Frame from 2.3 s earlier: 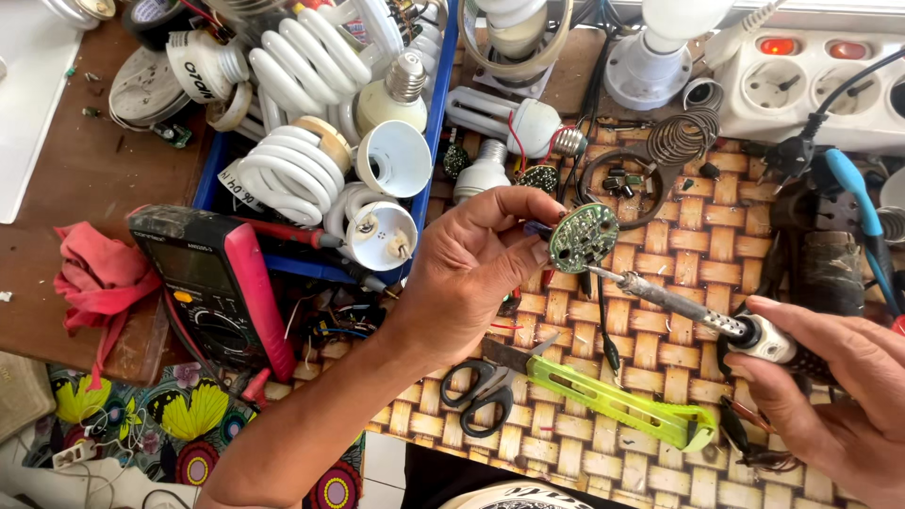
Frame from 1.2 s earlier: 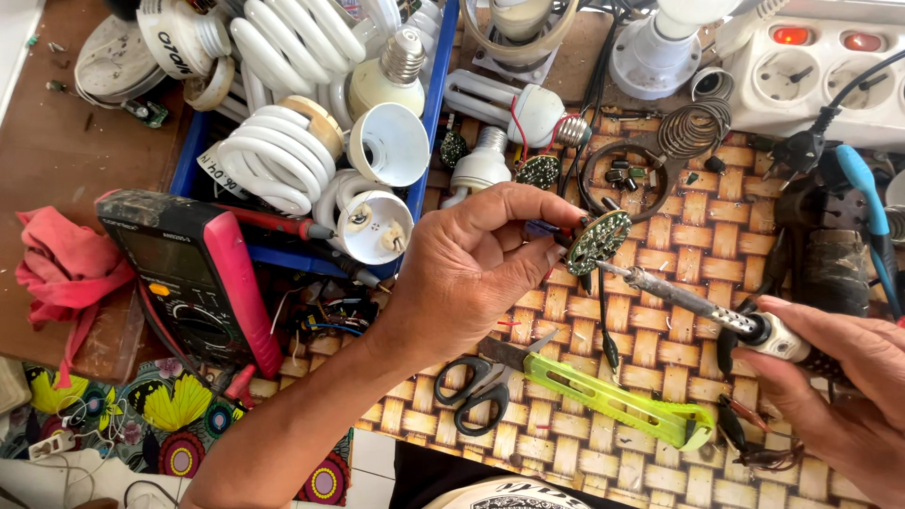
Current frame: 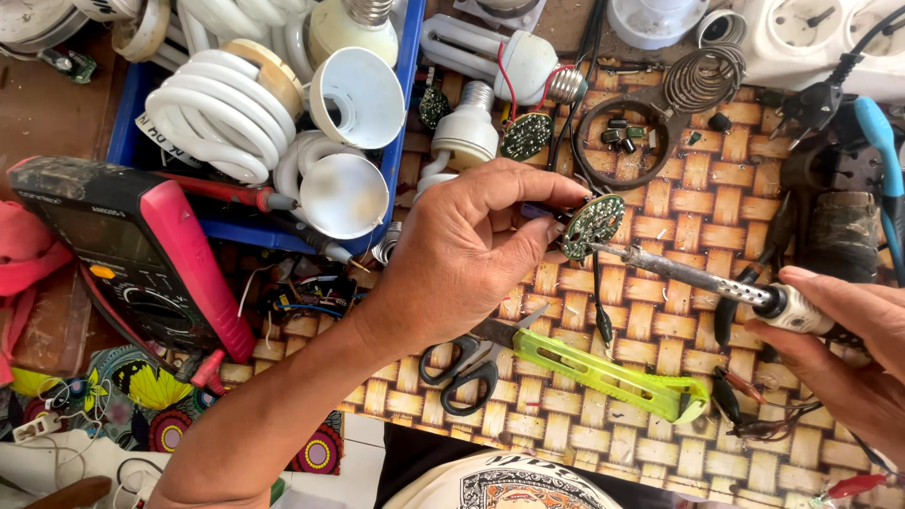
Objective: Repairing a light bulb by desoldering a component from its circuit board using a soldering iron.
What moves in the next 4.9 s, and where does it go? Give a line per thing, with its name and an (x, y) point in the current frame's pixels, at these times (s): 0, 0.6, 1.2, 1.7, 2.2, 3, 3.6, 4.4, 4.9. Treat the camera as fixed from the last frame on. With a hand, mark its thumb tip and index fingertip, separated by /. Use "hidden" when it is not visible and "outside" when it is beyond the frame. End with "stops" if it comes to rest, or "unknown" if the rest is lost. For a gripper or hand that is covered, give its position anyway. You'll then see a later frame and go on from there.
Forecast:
round green circuit board: (593, 226) (589, 228) (589, 236) (581, 234) (582, 229) (583, 212) (575, 193) stops
soldering iron with white collar: (758, 297) (751, 299) (761, 291) (741, 280) (740, 274) (734, 266) (728, 263) (718, 265) (720, 263)
small blue capacitor: (537, 211) (537, 210) (533, 215) (528, 214) (530, 209) (526, 197) (518, 189) stops
left hand: (553, 224)/(582, 196) (556, 230)/(584, 199) (560, 228)/(588, 202) (554, 227)/(583, 202) (562, 223)/(584, 200) (556, 214)/(575, 189) (549, 201)/(565, 167) stops
right hand: (770, 348)/(793, 268) (755, 346)/(783, 268) (774, 332)/(789, 263) (756, 310)/(782, 258) (753, 294)/(770, 255) (736, 293)/(764, 246) (731, 300)/(759, 246) (729, 299)/(755, 245) (726, 292)/(752, 243)

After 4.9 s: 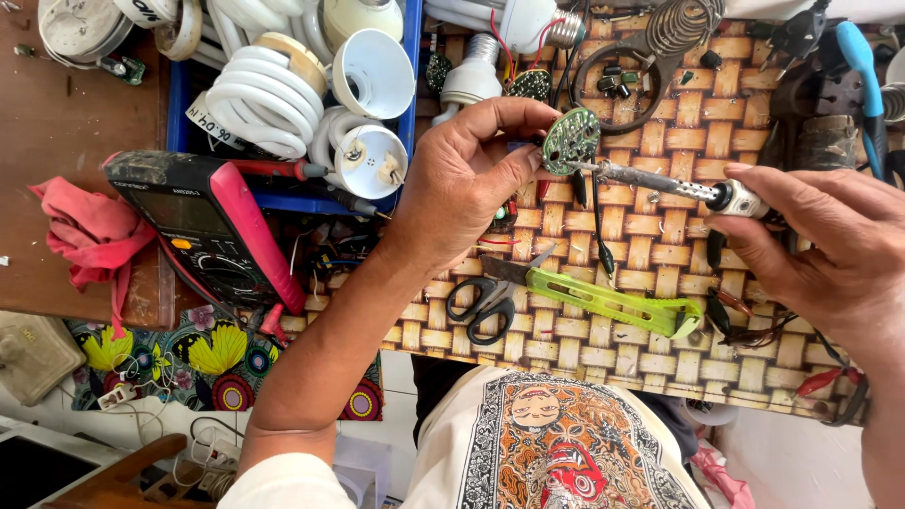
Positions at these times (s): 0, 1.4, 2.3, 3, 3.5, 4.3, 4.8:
left hand: (550, 154)/(555, 120) (539, 156)/(556, 105) (546, 169)/(562, 115) (549, 155)/(555, 98) stops
right hand: (716, 219)/(738, 172) (722, 224)/(743, 175) (726, 222)/(757, 176) (732, 237)/(752, 174) (722, 239)/(745, 179) (718, 242)/(738, 183) (718, 244)/(730, 188)

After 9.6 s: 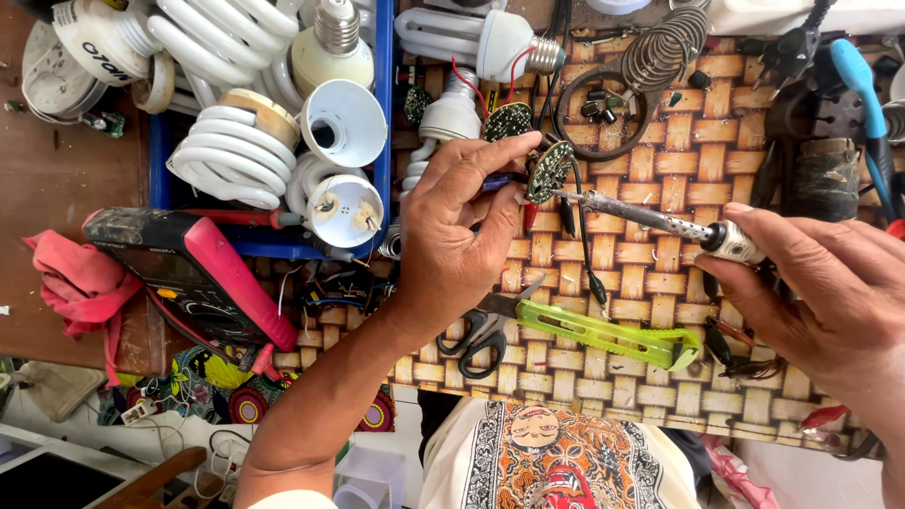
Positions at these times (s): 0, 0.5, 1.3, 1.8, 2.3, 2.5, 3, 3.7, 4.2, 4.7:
round green circuit board: (549, 171) (550, 170) (541, 170) (545, 174) (547, 178) (546, 175) (547, 177) (550, 182) (552, 187) (550, 190)
soldering iron with white collar: (704, 235) (706, 235) (718, 236) (718, 240) (727, 241) (722, 246) (724, 243) (730, 243) (733, 243) (717, 243)
right hand: (709, 263)/(736, 218) (708, 262)/(740, 217) (723, 267)/(749, 210) (723, 269)/(748, 211) (731, 281)/(752, 216) (727, 283)/(750, 219) (726, 271)/(751, 218) (734, 289)/(753, 218) (735, 283)/(763, 215) (722, 281)/(747, 216)

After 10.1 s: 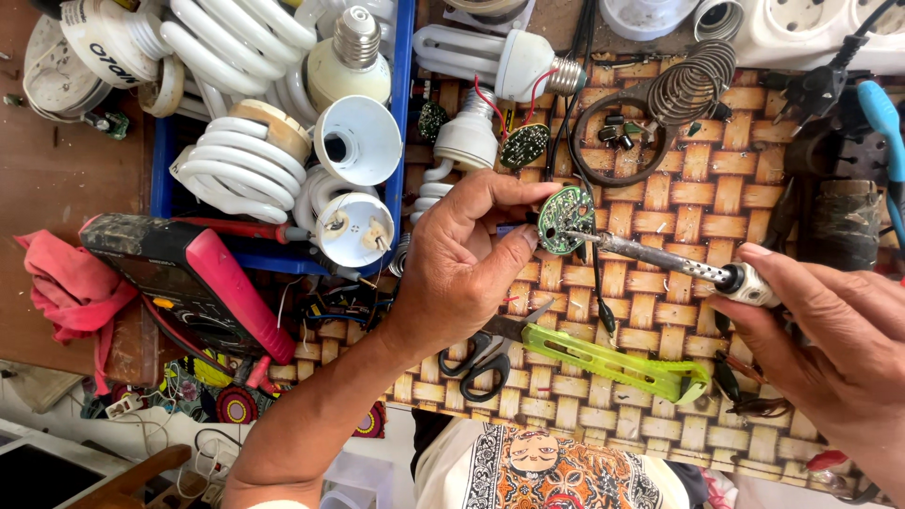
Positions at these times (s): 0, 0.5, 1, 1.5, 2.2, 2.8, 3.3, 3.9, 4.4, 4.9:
round green circuit board: (566, 221) (564, 221) (567, 222) (569, 222) (563, 219) (564, 214) (566, 215) (628, 275) (686, 286) (703, 294)
soldering iron with white collar: (721, 276) (720, 276) (717, 279) (715, 284) (709, 280) (709, 278) (713, 277) (725, 258) (749, 221) (778, 229)
small blue capacitor: (508, 230) (504, 231) (508, 231) (508, 231) (504, 230) (499, 226) (502, 224) (561, 260) (591, 256) hidden
left hand: (538, 234)/(552, 191) (541, 232)/(549, 193) (540, 232)/(553, 193) (542, 229)/(555, 188) (533, 230)/(551, 194) (526, 222)/(553, 182) (526, 220)/(555, 182) (583, 270)/(633, 241) (631, 274)/(637, 250) (641, 297)/(640, 284)
right hand: (724, 311)/(752, 255) (728, 311)/(754, 256) (728, 321)/(747, 253) (727, 312)/(743, 260) (721, 308)/(738, 257) (717, 311)/(739, 256) (720, 310)/(747, 255) (690, 305)/(713, 245) (704, 290)/(703, 259) (737, 292)/(727, 265)

